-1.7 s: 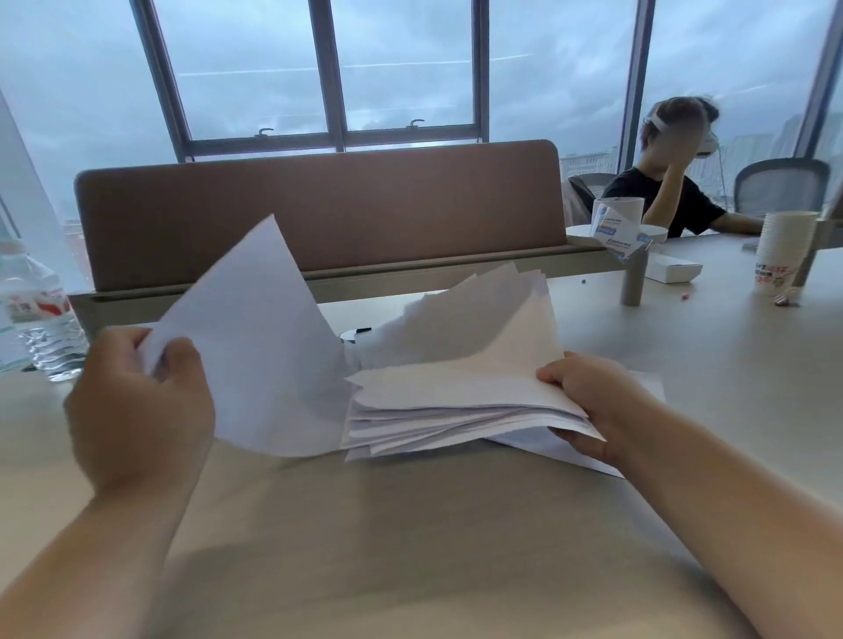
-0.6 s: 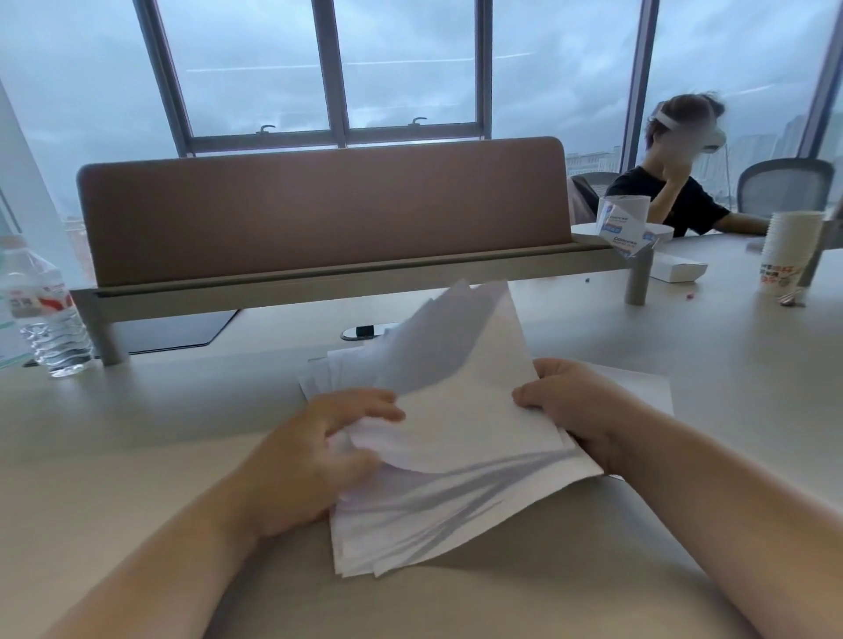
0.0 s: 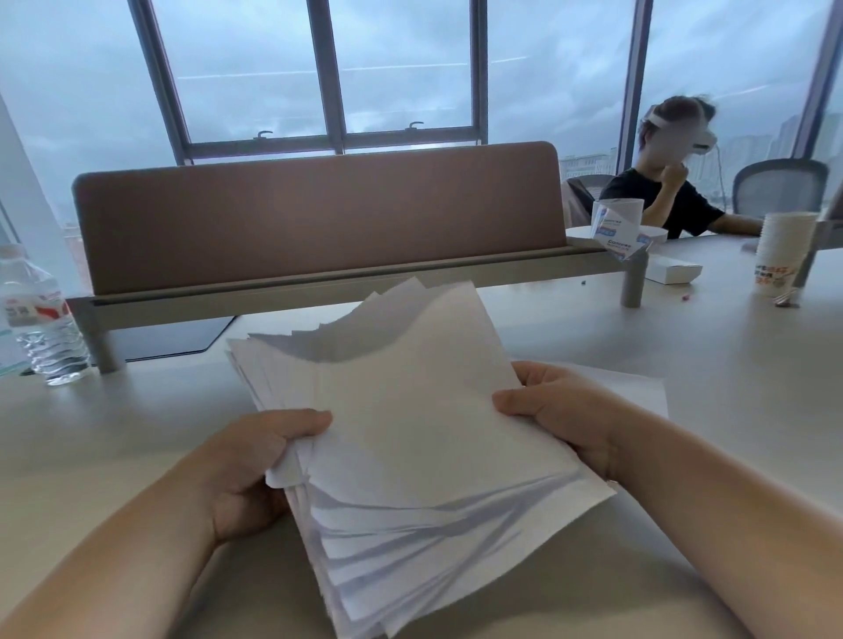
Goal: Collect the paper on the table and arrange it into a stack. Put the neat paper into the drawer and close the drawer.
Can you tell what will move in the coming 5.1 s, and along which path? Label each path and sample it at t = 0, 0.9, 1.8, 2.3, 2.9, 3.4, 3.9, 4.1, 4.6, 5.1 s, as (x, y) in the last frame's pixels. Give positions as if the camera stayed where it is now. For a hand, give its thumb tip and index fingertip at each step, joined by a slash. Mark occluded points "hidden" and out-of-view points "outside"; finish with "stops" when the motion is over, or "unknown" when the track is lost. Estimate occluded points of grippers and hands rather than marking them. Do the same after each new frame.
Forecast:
stack of white paper: (415, 448) (349, 442) (368, 507) (391, 480) (394, 455) (402, 482) (386, 428) (385, 369) (382, 189) (403, 285)
white paper sheet: (626, 390) (536, 409) (354, 420) (435, 413) hidden hidden hidden hidden hidden hidden
left hand: (338, 431)/(350, 433) (271, 442)/(266, 430) (333, 447)/(330, 446) (303, 450)/(312, 443) (325, 437)/(325, 414) (360, 435)/(353, 433) (314, 420)/(319, 405) (314, 384)/(321, 369) (288, 254)/(289, 239) (323, 272)/(301, 266)
right hand: (499, 408)/(474, 392) (552, 413)/(600, 401) (433, 431)/(359, 389) (430, 468)/(437, 408) (463, 429)/(480, 407) (439, 446)/(439, 389) (456, 398)/(478, 354) (473, 375)/(478, 351) (495, 245)/(504, 223) (491, 283)/(503, 267)

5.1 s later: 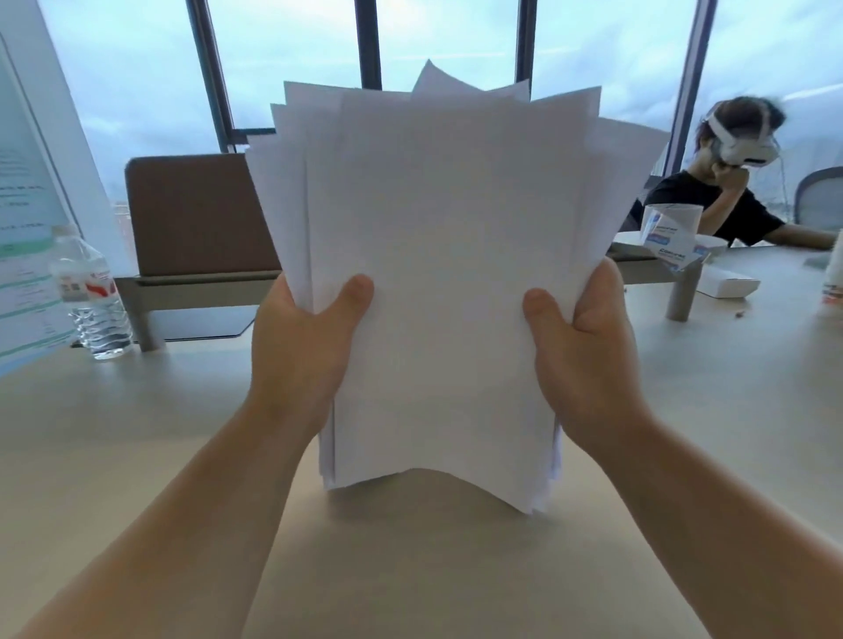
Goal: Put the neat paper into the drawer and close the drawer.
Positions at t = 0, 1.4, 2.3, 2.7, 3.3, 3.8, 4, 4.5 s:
stack of white paper: (445, 290) (452, 269) (395, 292) (446, 413) (451, 362) (448, 359) (455, 320) (454, 313)
left hand: (364, 272)/(341, 263) (330, 168)/(297, 178) (296, 271)/(301, 280) (308, 410)/(330, 405) (321, 346)/(334, 344) (318, 319)/(317, 319) (329, 283)/(325, 284) (310, 304)/(314, 297)
right hand: (539, 293)/(553, 277) (541, 233)/(616, 176) (565, 342)/(585, 313) (547, 446)/(534, 405) (567, 384)/(558, 340) (577, 334)/(589, 318) (594, 309)/(603, 294) (592, 322)/(602, 304)

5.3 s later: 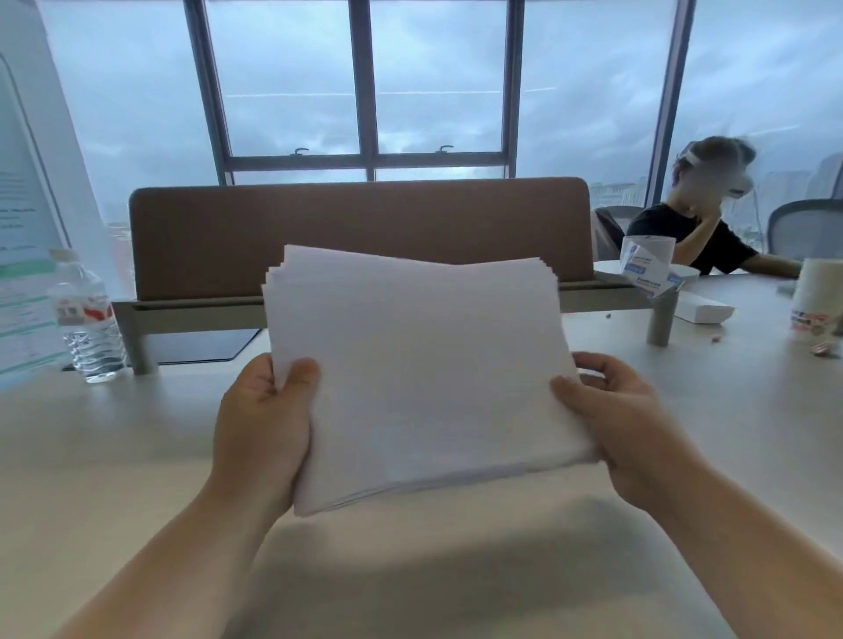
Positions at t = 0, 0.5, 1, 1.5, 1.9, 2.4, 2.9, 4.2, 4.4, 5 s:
stack of white paper: (428, 373) (466, 431) (454, 359) (458, 321) (457, 321) (461, 331) (499, 390) (440, 399) (438, 388) (442, 326)
left hand: (307, 362)/(317, 367) (363, 395)/(409, 450) (363, 352)/(377, 352) (355, 347)/(371, 352) (348, 377)/(373, 380) (350, 398)/(361, 420) (365, 414)/(367, 435) (319, 385)/(335, 392) (318, 384)/(316, 379) (313, 352)/(315, 338)
right hand: (558, 385)/(560, 365) (539, 468)/(510, 434) (538, 366)/(521, 347) (557, 314)/(547, 327) (553, 352)/(543, 358) (548, 353)/(547, 339) (566, 351)/(573, 350) (561, 414)/(550, 384) (566, 402)/(553, 369) (575, 346)/(571, 334)

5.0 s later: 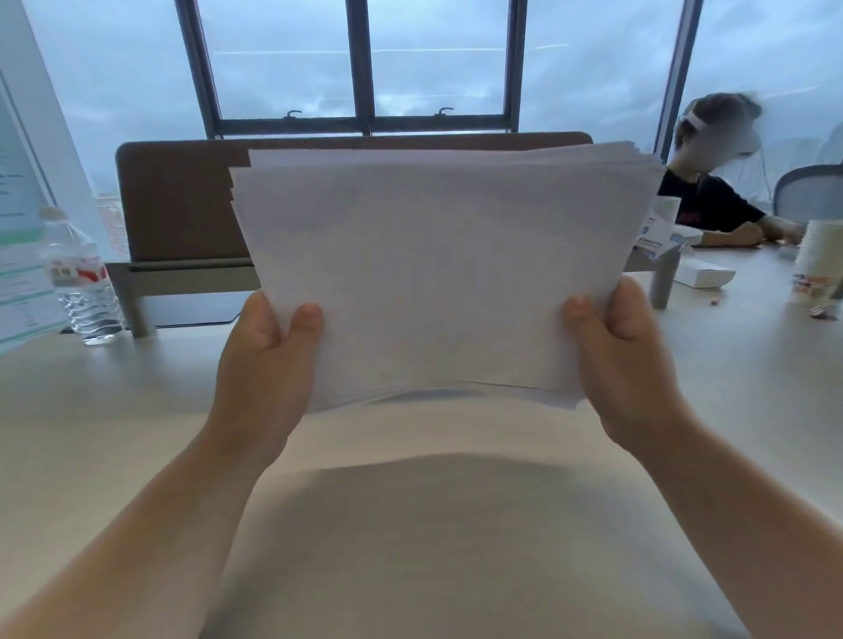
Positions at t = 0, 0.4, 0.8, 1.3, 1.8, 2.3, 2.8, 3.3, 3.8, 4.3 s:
stack of white paper: (441, 277) (445, 323) (447, 333) (444, 330) (442, 330) (452, 375) (456, 277) (459, 258) (447, 312) (443, 337)
left hand: (310, 303)/(312, 290) (309, 306)/(313, 298) (313, 313)/(319, 295) (317, 321)/(330, 324) (375, 351)/(385, 337) (367, 356)/(393, 379) (367, 315)/(380, 303) (342, 292)/(359, 285) (341, 297)/(361, 303) (364, 338)/(381, 330)
right hand: (575, 297)/(572, 285) (568, 307)/(572, 294) (566, 307)/(574, 296) (548, 323)/(558, 301) (505, 347)/(490, 339) (516, 373)/(506, 339) (550, 293)/(533, 279) (575, 279)/(567, 266) (535, 306)/(534, 296) (528, 368)/(523, 338)

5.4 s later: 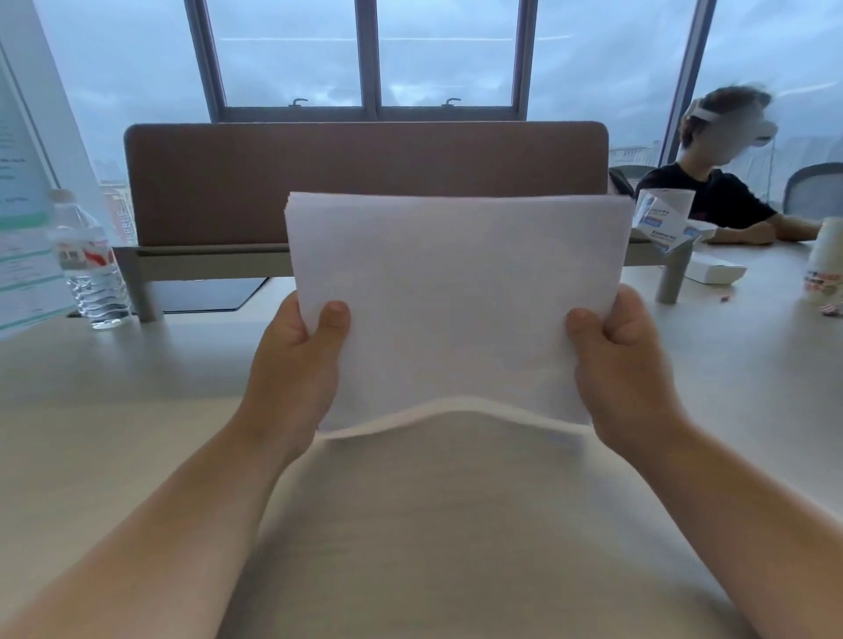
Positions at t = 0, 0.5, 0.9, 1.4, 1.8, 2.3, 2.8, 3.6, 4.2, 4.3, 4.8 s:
stack of white paper: (457, 306) (463, 311) (455, 322) (462, 356) (457, 389) (467, 239) (473, 255) (386, 314) (457, 372) (449, 374) (450, 290)
left hand: (331, 297)/(347, 289) (328, 282)/(342, 276) (325, 307)/(346, 302) (439, 391)/(440, 379) (377, 361)/(406, 397) (382, 305)/(391, 286) (359, 283)/(367, 279) (345, 334)/(352, 325) (298, 325)/(343, 366) (319, 340)/(346, 376) (333, 309)/(339, 287)
right hand: (576, 312)/(570, 298) (598, 281)/(594, 273) (579, 329)/(572, 309) (515, 381)/(500, 369) (534, 402)/(507, 385) (555, 293)/(547, 289) (576, 289)/(562, 294) (526, 338)/(517, 338) (566, 398)/(545, 379) (566, 395)/(545, 371) (570, 316)/(562, 300)

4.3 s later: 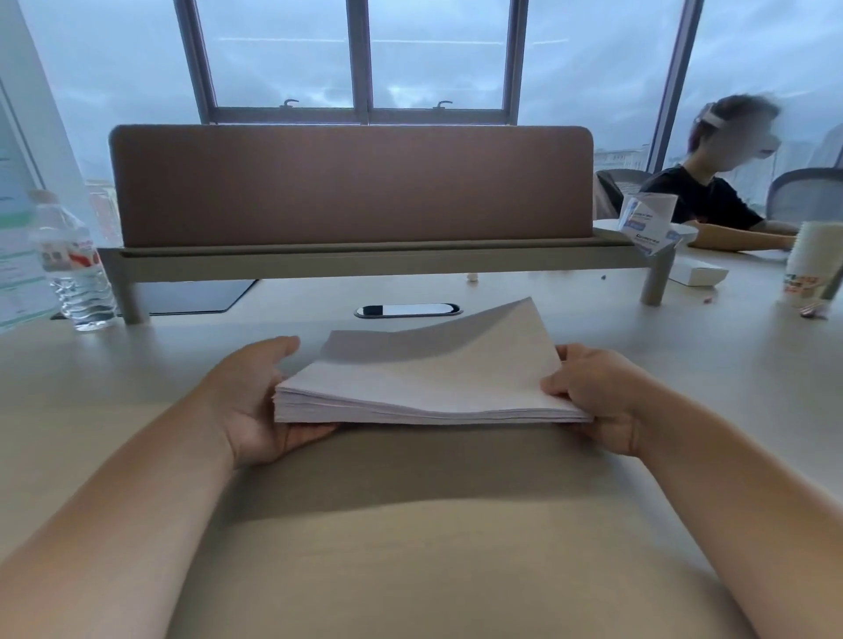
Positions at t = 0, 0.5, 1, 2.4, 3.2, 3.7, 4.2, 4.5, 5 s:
stack of white paper: (435, 375) (434, 293) (434, 319) (442, 324) (446, 289) (444, 297) (444, 361) (459, 343) (466, 345)
left hand: (305, 343)/(332, 378) (317, 311)/(324, 290) (312, 303)/(320, 299) (361, 329)/(357, 344) (348, 305)/(353, 312) (351, 300)/(371, 299) (363, 332)/(388, 352) (401, 359)/(440, 338) (366, 282)/(437, 316)
right hand: (549, 396)/(529, 372) (552, 318)/(544, 303) (552, 316)/(546, 305) (521, 347)/(508, 315) (531, 309)/(516, 301) (532, 307)/(516, 301) (514, 348)/(494, 342) (517, 352)/(494, 340) (517, 353)/(494, 331)

